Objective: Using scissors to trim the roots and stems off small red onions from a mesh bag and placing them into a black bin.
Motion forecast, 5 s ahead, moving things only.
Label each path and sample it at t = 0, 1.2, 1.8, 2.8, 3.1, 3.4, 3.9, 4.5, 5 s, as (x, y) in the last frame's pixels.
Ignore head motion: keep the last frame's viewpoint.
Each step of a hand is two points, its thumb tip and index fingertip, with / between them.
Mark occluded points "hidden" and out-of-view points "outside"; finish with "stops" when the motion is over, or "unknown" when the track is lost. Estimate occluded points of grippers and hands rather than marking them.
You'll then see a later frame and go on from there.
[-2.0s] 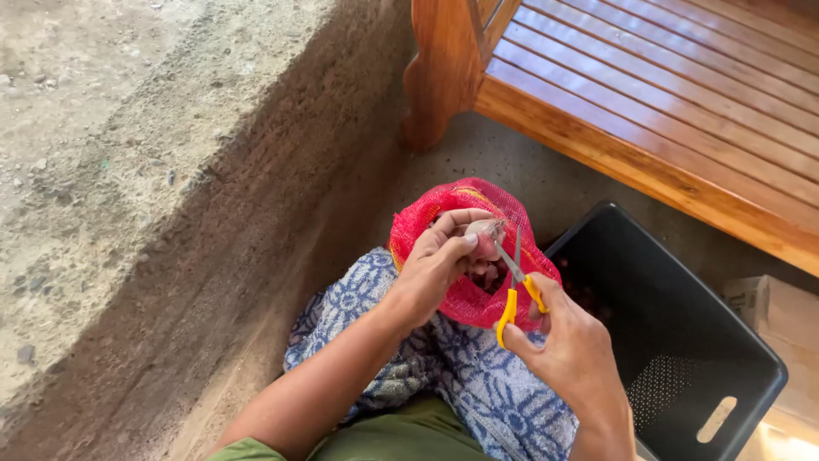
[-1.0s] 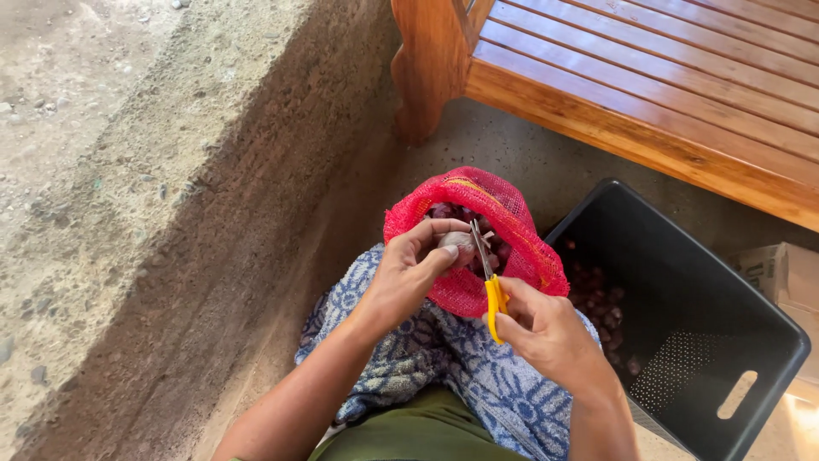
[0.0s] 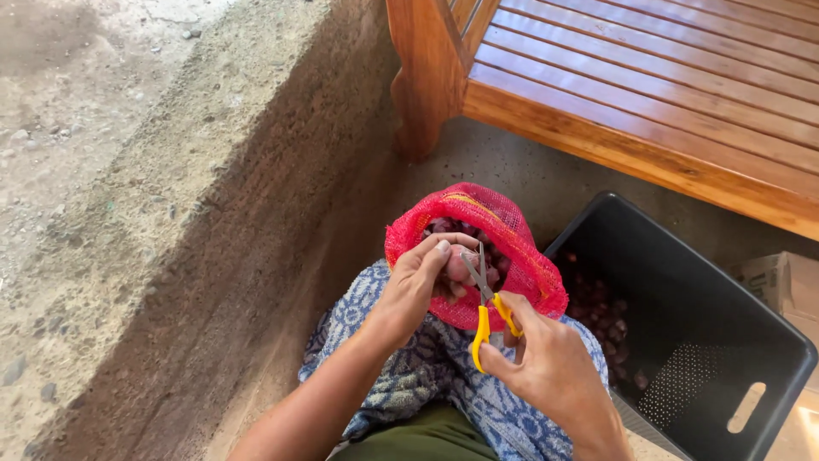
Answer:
yellow-handled scissors: (488, 296) (487, 297) (484, 293) (484, 290) (480, 298) (490, 291) (496, 291) (507, 289) (507, 283)
left hand: (444, 243)/(473, 245) (433, 239)/(472, 257) (441, 242)/(472, 267) (437, 237)/(465, 274) (440, 239)/(462, 271) (445, 248)/(468, 243) (454, 256)/(461, 233) (454, 267)/(452, 225) (465, 270)/(470, 228)
right hand: (482, 350)/(501, 291) (487, 336)/(476, 312) (487, 333)/(475, 305) (488, 325)/(497, 288) (479, 350)/(499, 294) (483, 335)/(510, 283) (490, 335)/(514, 285) (505, 329)/(505, 297) (496, 336)/(515, 286)

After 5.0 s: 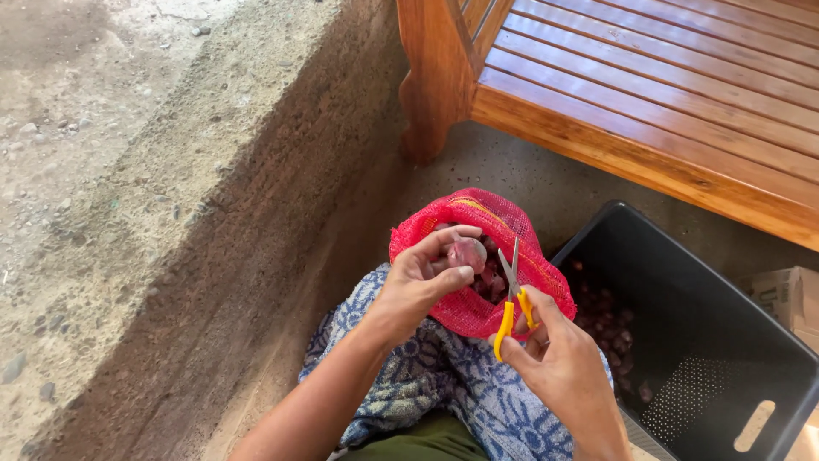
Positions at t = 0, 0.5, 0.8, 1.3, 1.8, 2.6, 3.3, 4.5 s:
yellow-handled scissors: (513, 289) (498, 295) (493, 294) (496, 296) (496, 302) (499, 304) (491, 305) (512, 298)
small red onion: (466, 255) (454, 249) (448, 255) (464, 261) (467, 257) (465, 261) (452, 256) (455, 252)
left hand: (471, 276)/(477, 233) (465, 272)/(469, 224) (452, 268)/(456, 240) (455, 273)/(467, 247) (464, 274)/(474, 256) (456, 271)/(471, 251) (440, 270)/(460, 242) (465, 274)/(465, 230)
right hand: (501, 343)/(521, 293) (491, 346)/(512, 291) (489, 345)/(509, 286) (491, 336)/(492, 305) (494, 341)/(481, 316) (499, 337)/(485, 327) (502, 338)/(481, 335) (494, 342)/(494, 310)

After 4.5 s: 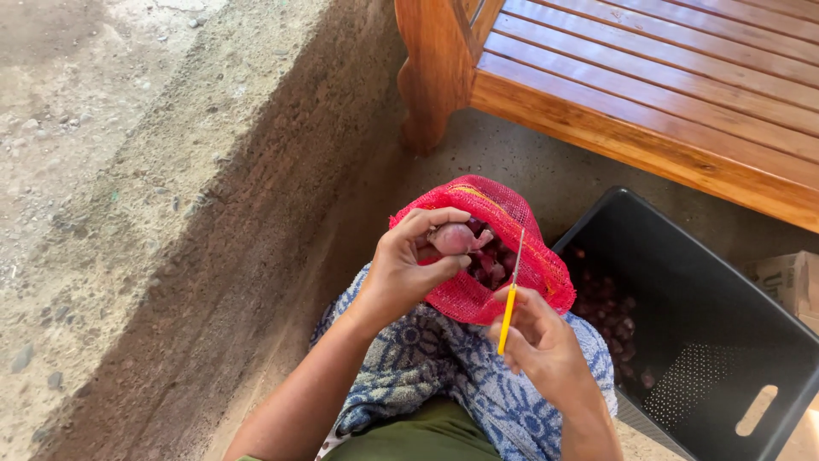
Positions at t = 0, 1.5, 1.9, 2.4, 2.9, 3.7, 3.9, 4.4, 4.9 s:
yellow-handled scissors: (513, 287) (545, 233) (555, 232) (564, 233) (554, 235) (562, 252) (573, 259) (601, 241) (609, 236)
small red onion: (454, 239) (502, 241) (486, 237) (494, 249) (492, 255) (493, 261) (497, 264) (517, 253) (532, 240)
left hand: (464, 261)/(465, 217) (483, 237)/(489, 224) (494, 254)/(490, 216) (496, 260)/(498, 234) (483, 241)/(484, 240) (477, 237)/(475, 232) (463, 229)/(463, 228) (487, 242)/(498, 226) (474, 256)/(476, 216)
right hand: (494, 330)/(495, 299) (509, 258)/(521, 226) (510, 259)/(535, 222) (515, 250)/(543, 226) (510, 252)/(533, 231) (516, 261)/(541, 241) (521, 265)/(549, 244) (545, 250)/(573, 230) (570, 242)/(581, 229)

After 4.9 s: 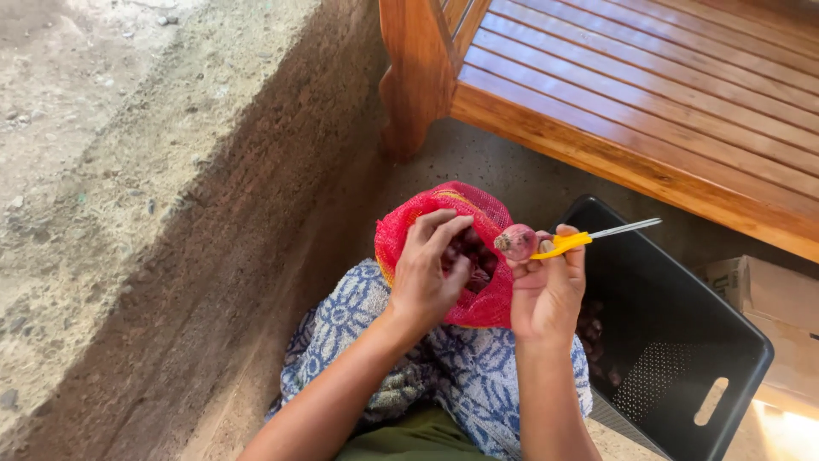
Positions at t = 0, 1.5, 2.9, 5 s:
yellow-handled scissors: (589, 237) (494, 276) (526, 243) (520, 220)
small red onion: (517, 242) (459, 261) (492, 262) hidden
left hand: (464, 257)/(467, 218) (460, 281)/(470, 241) (479, 243)/(487, 255) unknown
right hand: (553, 243)/(563, 231) (495, 320)/(512, 262) (499, 281)/(514, 244) (504, 261)/(494, 228)

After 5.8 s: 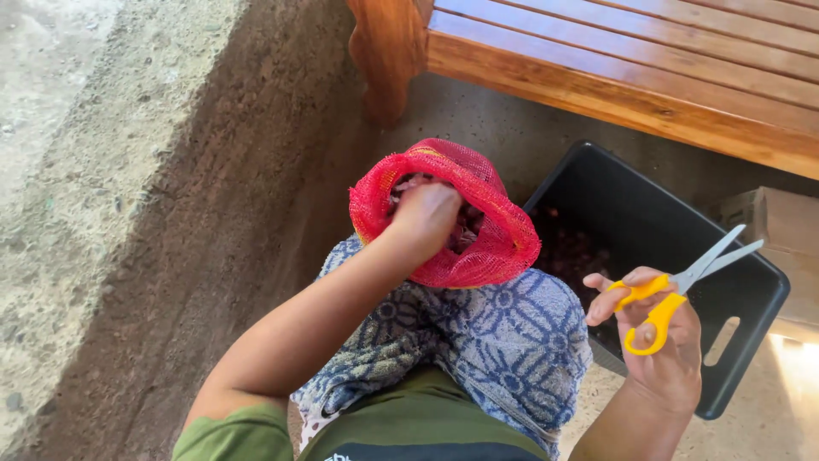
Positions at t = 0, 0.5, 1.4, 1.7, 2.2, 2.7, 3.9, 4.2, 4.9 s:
yellow-handled scissors: (678, 284) (627, 289) (500, 225) (521, 203) (526, 219) (519, 222) (544, 228) (562, 223) (585, 207)
left hand: (443, 207)/(446, 208) (473, 199)/(473, 204) (492, 210)/(498, 193) (493, 205)/(486, 179) (465, 192)/(461, 184) (456, 208)/(452, 194) (453, 213)/(450, 217) (475, 225)/(466, 215) (500, 215)/(501, 216)
right hand: (639, 330)/(626, 284) (595, 333)/(584, 283) (500, 263)/(506, 224) (504, 242)/(502, 217) (504, 263)/(505, 231) (496, 264)/(495, 232) (513, 268)/(525, 237) (529, 257)/(540, 235) (551, 240)/(555, 213)

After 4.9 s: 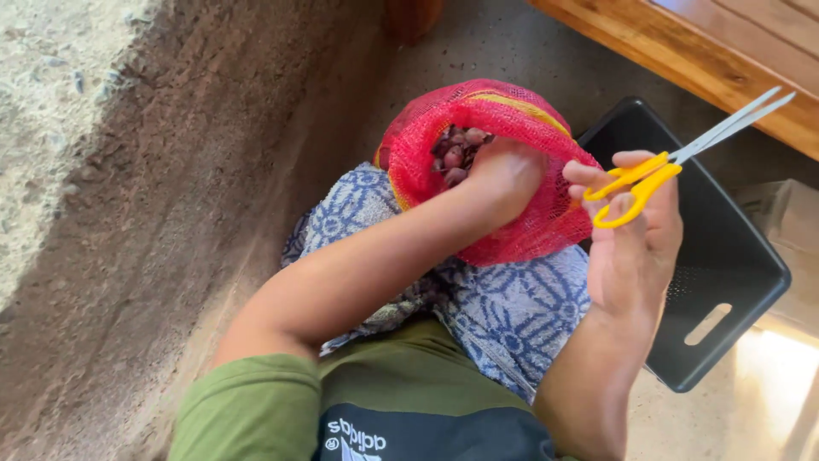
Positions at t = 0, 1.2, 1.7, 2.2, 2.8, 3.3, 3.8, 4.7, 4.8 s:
yellow-handled scissors: (673, 160) (538, 250) (521, 241) (518, 236) (512, 237) (513, 246) (510, 235) (503, 241) (513, 241)
left hand: (528, 168)/(528, 170) (474, 199)/(486, 174) (472, 194)/(501, 174) (475, 202)/(500, 181) (478, 204)/(492, 184) (476, 207)/(489, 175) (479, 221)/(488, 179) (473, 225)/(482, 174) (473, 219)/(478, 174)
right hand: (624, 194)/(624, 165) (521, 309)/(558, 247) (506, 301)/(547, 232) (507, 298)/(542, 233) (500, 293)/(527, 237) (510, 294)/(503, 259) (501, 284)/(513, 246) (501, 286)/(494, 257) (504, 287)/(495, 260)

